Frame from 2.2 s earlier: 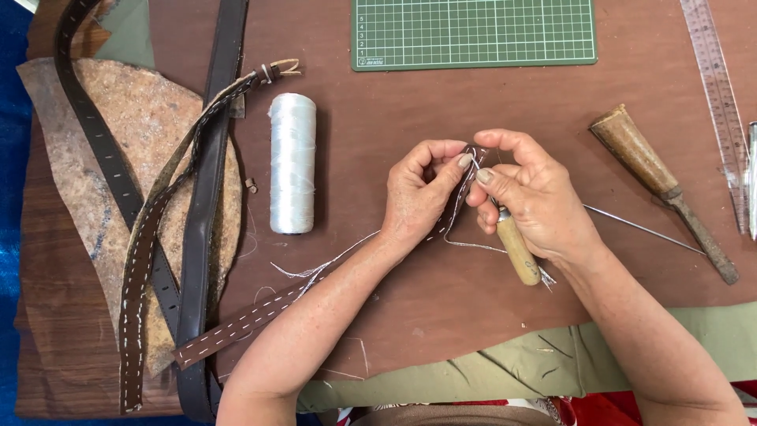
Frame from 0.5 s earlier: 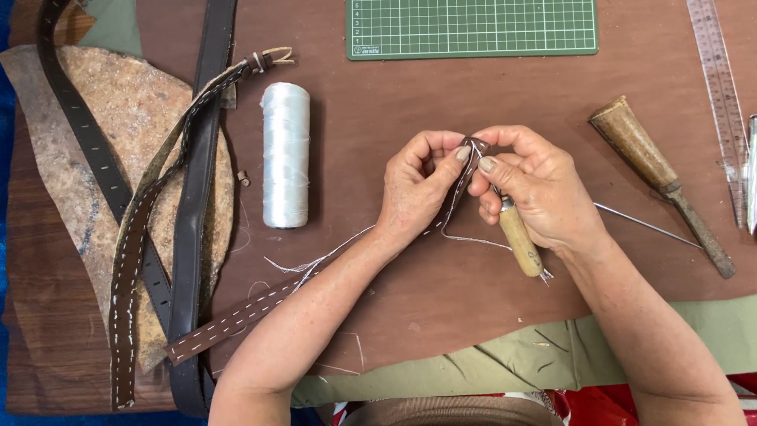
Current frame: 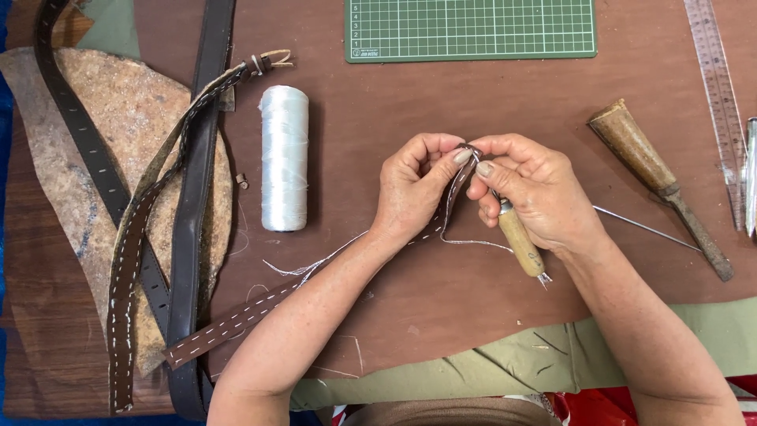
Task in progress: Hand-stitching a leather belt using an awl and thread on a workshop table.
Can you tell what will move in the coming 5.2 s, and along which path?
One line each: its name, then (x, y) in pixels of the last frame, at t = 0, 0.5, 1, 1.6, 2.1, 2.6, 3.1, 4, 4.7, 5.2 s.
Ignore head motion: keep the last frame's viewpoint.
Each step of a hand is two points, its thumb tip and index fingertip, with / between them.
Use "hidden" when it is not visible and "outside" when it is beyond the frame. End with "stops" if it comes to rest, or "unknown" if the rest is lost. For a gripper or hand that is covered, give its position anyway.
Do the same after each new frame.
brown leather strap with white stitching: (303, 282) (304, 281) (304, 282) (303, 281) (305, 282) (304, 282) (333, 251) (330, 266) (463, 184) (324, 245)
wooden-handled awl: (515, 231) (515, 230) (515, 228) (517, 227) hidden hidden hidden (499, 238) (498, 232) hidden
left hand: (465, 151)/(459, 141) (455, 143)/(460, 136) (458, 145)/(460, 136) (457, 143)/(464, 140) (464, 156)/(471, 155) (470, 162)/(461, 139) (470, 171)/(474, 164) (471, 161)/(477, 147) (490, 160)/(496, 155) (480, 176)/(487, 177)
right hand: (477, 166)/(471, 148) (479, 166)/(470, 148) (478, 166)/(471, 148) (478, 169)/(472, 149) (484, 171)/(466, 159) (478, 160)/(469, 144) (480, 172)/(478, 153) (495, 182)/(491, 154) (489, 177)/(489, 151) (491, 183)/(491, 165)

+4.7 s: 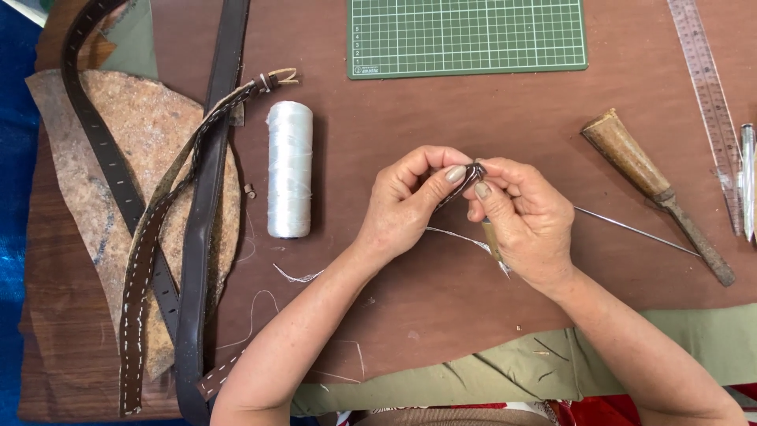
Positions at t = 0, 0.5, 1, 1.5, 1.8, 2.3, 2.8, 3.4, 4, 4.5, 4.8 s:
brown leather strap with white stitching: (457, 191) (324, 249) (449, 202) (442, 201) (441, 200) (320, 250) (331, 259) (338, 263) (341, 261) (341, 259) (337, 251)
wooden-handled awl: (492, 237) hidden hidden hidden hidden hidden (497, 267) (499, 267) (503, 263) (507, 265) (502, 259)
left hand: (479, 166)/(485, 162) (470, 182)/(477, 182) (456, 170)/(471, 166) (462, 167)/(473, 163) (471, 174)/(481, 168) (454, 164)/(464, 159) (457, 169)/(466, 165) (462, 178)/(474, 172) (462, 180)/(472, 177) (462, 181)/(472, 178) (459, 175)/(464, 168)
right hand: (482, 184)/(481, 159) (484, 189)/(484, 172) (477, 191)/(478, 175) (476, 186)/(471, 169) (475, 188)/(473, 168) (477, 187)/(479, 162) (479, 204)/(483, 157) (483, 201)/(481, 172) (481, 204)/(481, 164) (481, 207)/(479, 170) (476, 195)/(471, 166)

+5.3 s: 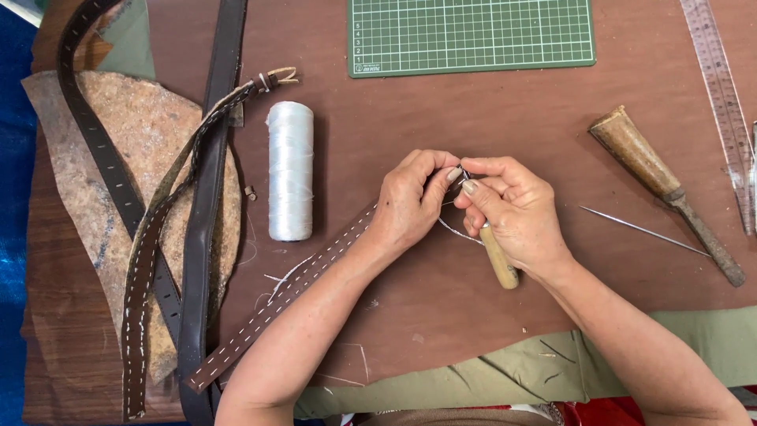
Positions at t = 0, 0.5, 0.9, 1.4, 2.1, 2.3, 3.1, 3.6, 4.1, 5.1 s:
brown leather strap with white stitching: (326, 256) (324, 255) (317, 260) (302, 272) (318, 253) (296, 273) (302, 270) (306, 272) (306, 273) (278, 284)
wooden-handled awl: (494, 250) (496, 245) (489, 245) (478, 236) (514, 197) (502, 193) (525, 100) (519, 104) (519, 104) (471, 121)
left hand: (453, 169)/(458, 163) (459, 170)/(458, 163) (456, 172)/(456, 172) (448, 160)/(450, 166) (465, 153)/(467, 145) (452, 150)/(441, 142) (433, 174)/(459, 143) (422, 177)/(459, 142) (421, 179)/(459, 143) (452, 154)/(437, 98)
right hand: (466, 184)/(465, 165) (467, 184)/(465, 163) (465, 188)/(467, 169) (483, 279)/(493, 221) (525, 189)/(529, 183) (491, 206)/(505, 180) (502, 89)/(527, 88) (495, 94)/(521, 92) (492, 94)/(519, 92) (456, 136)/(450, 125)

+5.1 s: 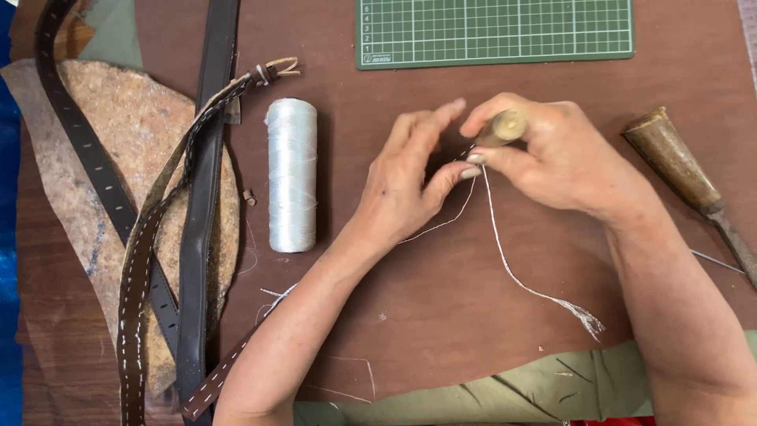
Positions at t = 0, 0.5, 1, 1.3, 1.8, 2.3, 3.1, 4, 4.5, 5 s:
brown leather strap with white stitching: (278, 303) (316, 277) (316, 277) (316, 277) (316, 277) (316, 277) (288, 299) (454, 231) stops
wooden-handled awl: (497, 133) (501, 108) (499, 125) (502, 113) (509, 121) (496, 112) (571, 161) (605, 221) (570, 232) (571, 230)
chisel with thick wooden handle: (703, 195) (703, 195) (703, 195) (697, 177) (618, 128) (662, 157) (727, 181) stops
left hand: (473, 169)/(459, 104) (498, 129)/(494, 96) (518, 139)/(515, 119) (522, 133)/(516, 110) (529, 141)/(520, 113) (520, 133)/(512, 101) (461, 146)/(463, 135) (492, 172)/(485, 144) (488, 170)/(476, 136) (493, 175)/(482, 137)
right hand: (478, 149)/(472, 136) (500, 136)/(502, 138) (590, 161)/(650, 96) (660, 188)/(686, 166) (574, 148)/(603, 60) (626, 152)/(658, 112) (591, 171)/(615, 153) (619, 254)/(624, 187) (572, 254)/(565, 203) (571, 250)/(562, 202)

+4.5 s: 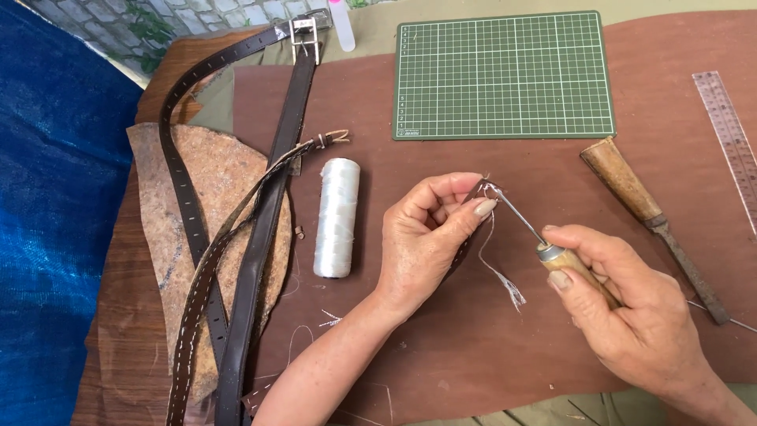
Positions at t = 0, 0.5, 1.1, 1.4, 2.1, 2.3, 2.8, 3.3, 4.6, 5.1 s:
brown leather strap with white stitching: (460, 251) (464, 249) (469, 240) (467, 240) (407, 309) (407, 310) (408, 310) (464, 253) (484, 270) (509, 258)
wooden-handled awl: (558, 260) (559, 259) (552, 262) (547, 246) (541, 261) (541, 260) (537, 266) (548, 271) (625, 283) (592, 254)
left hand: (488, 207)/(480, 184) (492, 210)/(484, 184) (485, 208)/(481, 191) (484, 211)/(483, 195) (481, 208)/(479, 189) (483, 207)/(482, 195) (480, 208)/(480, 193) (482, 211)/(486, 196) (504, 231)/(510, 212) (513, 242)/(498, 235)
right hand: (561, 279)/(553, 238) (560, 275)/(551, 237) (556, 270)/(545, 244) (556, 261)/(541, 250) (535, 262)/(545, 237) (544, 279)/(530, 238) (530, 273)/(540, 240) (557, 276)/(522, 251) (603, 310)/(586, 252) (584, 265)/(575, 213)

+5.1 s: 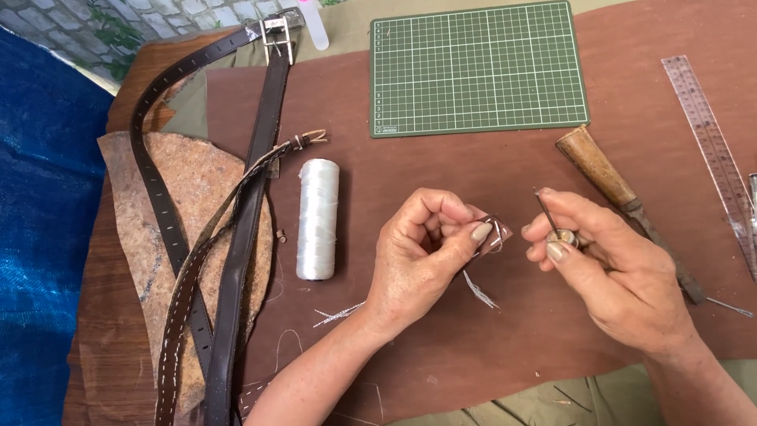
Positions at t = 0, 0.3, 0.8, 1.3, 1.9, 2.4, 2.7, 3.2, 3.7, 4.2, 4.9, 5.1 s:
brown leather strap with white stitching: (483, 246) (492, 251) (500, 255) (501, 255) (498, 250) (494, 260) (499, 264) (504, 266) (499, 267) stops
wooden-handled awl: (562, 238) (529, 236) hidden hidden hidden hidden hidden hidden hidden hidden hidden hidden
left hand: (482, 229)/(467, 223) (489, 240)/(492, 227) (493, 244)/(501, 226) (501, 239)/(505, 221) (488, 235)/(496, 225) (491, 233)/(504, 230) (499, 241)/(509, 240) (503, 251)/(513, 232) (499, 240)/(512, 243) (502, 243)/(499, 253) (500, 242)/(498, 253) (500, 239)/(502, 247)
right hand: (555, 248)/(544, 198) (539, 250)/(524, 220) (529, 244)/(513, 227) (509, 236)/(496, 232) (520, 239)/(510, 225) (520, 243)/(509, 236) (515, 255)/(512, 247) (527, 244)/(518, 241) (523, 248)/(514, 247) (518, 252)/(509, 263) (517, 250)/(510, 261) (518, 247)/(508, 253)

